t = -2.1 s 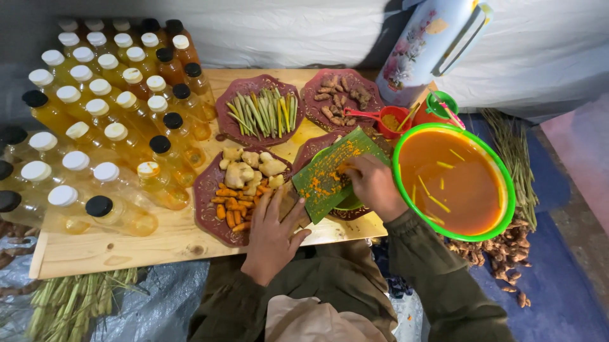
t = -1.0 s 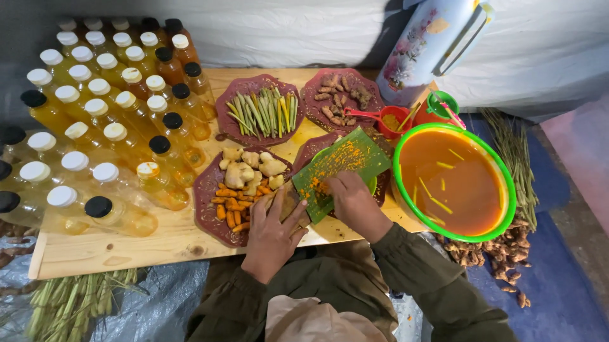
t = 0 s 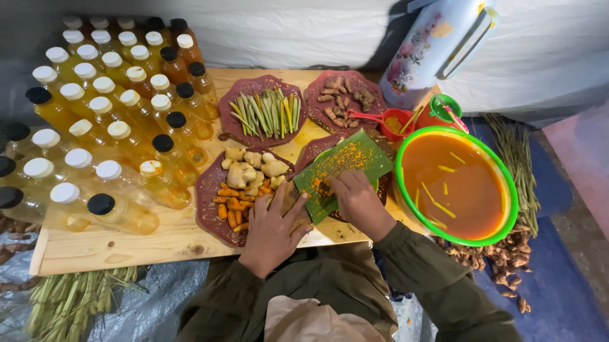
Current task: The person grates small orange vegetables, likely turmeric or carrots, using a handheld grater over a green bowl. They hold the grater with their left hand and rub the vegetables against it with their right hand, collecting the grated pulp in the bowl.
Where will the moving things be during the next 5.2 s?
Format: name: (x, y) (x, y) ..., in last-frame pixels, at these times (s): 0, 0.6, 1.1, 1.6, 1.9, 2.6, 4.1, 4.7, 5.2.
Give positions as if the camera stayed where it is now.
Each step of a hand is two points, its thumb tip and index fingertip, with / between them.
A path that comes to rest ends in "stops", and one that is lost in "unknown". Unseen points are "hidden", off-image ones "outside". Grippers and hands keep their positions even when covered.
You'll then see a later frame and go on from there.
small orange turmeric root: (327, 181) (325, 179) (342, 173) (353, 169) (343, 175) (365, 161) (307, 189) (334, 174) (330, 189)
left hand: (314, 226)/(308, 193) (313, 225)/(308, 193) (313, 226)/(308, 194) (313, 227)/(308, 194) (314, 227)/(308, 194) (313, 226)/(308, 194) (315, 230)/(293, 210) (315, 229)/(299, 189) (315, 229)/(304, 192)
right hand: (337, 185)/(330, 185) (337, 180)/(327, 178) (346, 179)/(344, 180) (353, 176)/(354, 173) (343, 179)/(343, 177) (367, 167)/(371, 164) (311, 184)/(308, 190) (337, 174)/(333, 171) (334, 189)/(331, 190)

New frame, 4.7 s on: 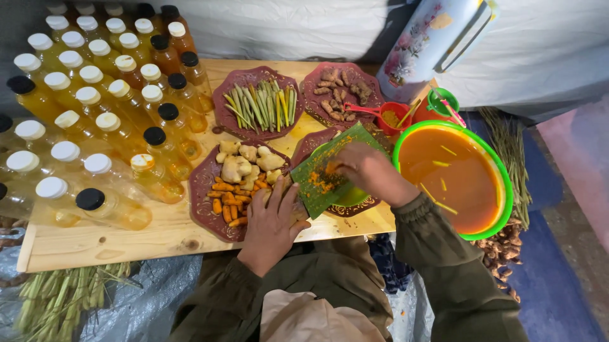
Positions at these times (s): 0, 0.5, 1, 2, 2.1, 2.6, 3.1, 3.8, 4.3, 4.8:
small orange turmeric root: (332, 168) (328, 183) (330, 182) (346, 145) (329, 162) (320, 174) (348, 162) (340, 174) (346, 169) (359, 157)
right hand: (335, 168)/(331, 165) (332, 184)/(329, 185) (336, 182)/(334, 182) (350, 144)/(348, 142) (337, 164)/(333, 165) (324, 170)/(321, 169) (351, 167)/(352, 164) (340, 180)/(341, 177) (346, 172)/(349, 170) (359, 162)/(362, 159)

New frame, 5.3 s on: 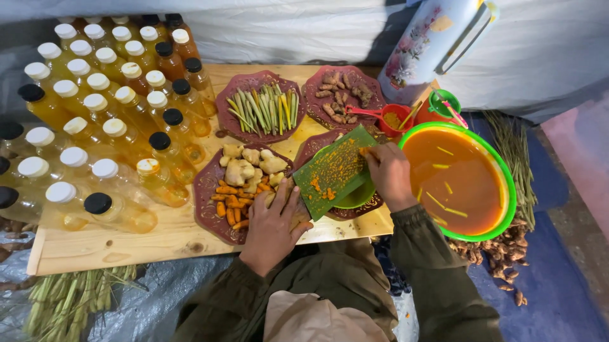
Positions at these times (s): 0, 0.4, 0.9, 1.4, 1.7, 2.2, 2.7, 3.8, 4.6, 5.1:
small orange turmeric root: (364, 151) (345, 175) (347, 173) (359, 162) (345, 172) (344, 170) (356, 153) (324, 181) (348, 170) (339, 184)
right hand: (366, 155)/(369, 151) (347, 179)/(347, 177) (348, 177)/(348, 174) (358, 166)/(362, 164) (346, 176)/(348, 172) (345, 174)/(346, 172) (353, 158)/(357, 154) (330, 179)/(329, 182) (355, 170)/(352, 169) (343, 188)/(343, 184)

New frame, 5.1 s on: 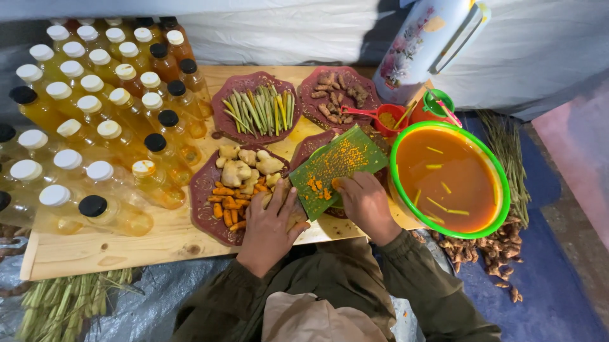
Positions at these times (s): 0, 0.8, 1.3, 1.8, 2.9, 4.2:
small orange turmeric root: (336, 183) (330, 182) (339, 171) (356, 151) (339, 161) (337, 158)
right hand: (340, 187)/(340, 183) (330, 183)/(333, 181) (339, 174)/(340, 172) (356, 155)/(359, 151) (342, 167)/(342, 163) (337, 163)/(339, 153)

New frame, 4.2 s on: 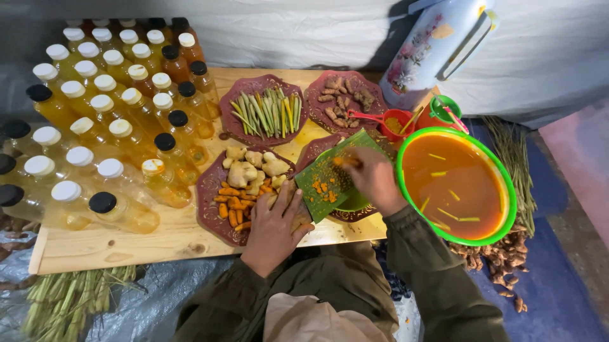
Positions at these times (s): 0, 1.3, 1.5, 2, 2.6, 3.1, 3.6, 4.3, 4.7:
small orange turmeric root: (343, 161) (342, 181) (370, 164) (356, 166) (338, 182) (344, 177) (357, 152) (366, 153) (336, 178)
right hand: (343, 166)/(345, 156) (341, 186)/(343, 181) (371, 169)/(374, 164) (356, 172)/(361, 168) (338, 185)/(342, 181) (344, 181)/(346, 179) (359, 157)/(362, 152) (366, 158)/(370, 154) (335, 183)/(337, 182)

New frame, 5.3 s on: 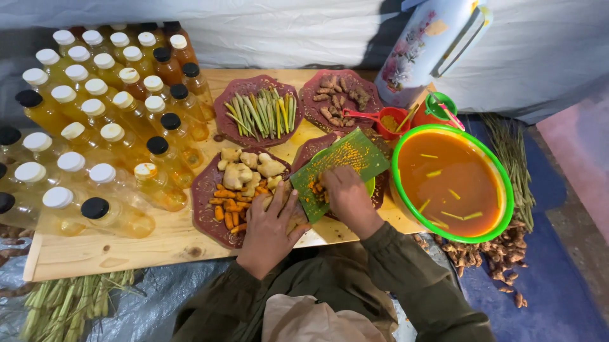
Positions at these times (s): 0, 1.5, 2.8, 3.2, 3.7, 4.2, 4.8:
small orange turmeric root: (323, 178) (329, 169) (357, 163) (355, 165) (361, 160) (345, 171) (343, 177)
right hand: (327, 181)/(325, 180) (330, 168)/(332, 169) (360, 171)/(364, 162) (352, 172)/(358, 171) (362, 165)/(366, 160) (345, 175)/(349, 174) (342, 177)/(349, 179)

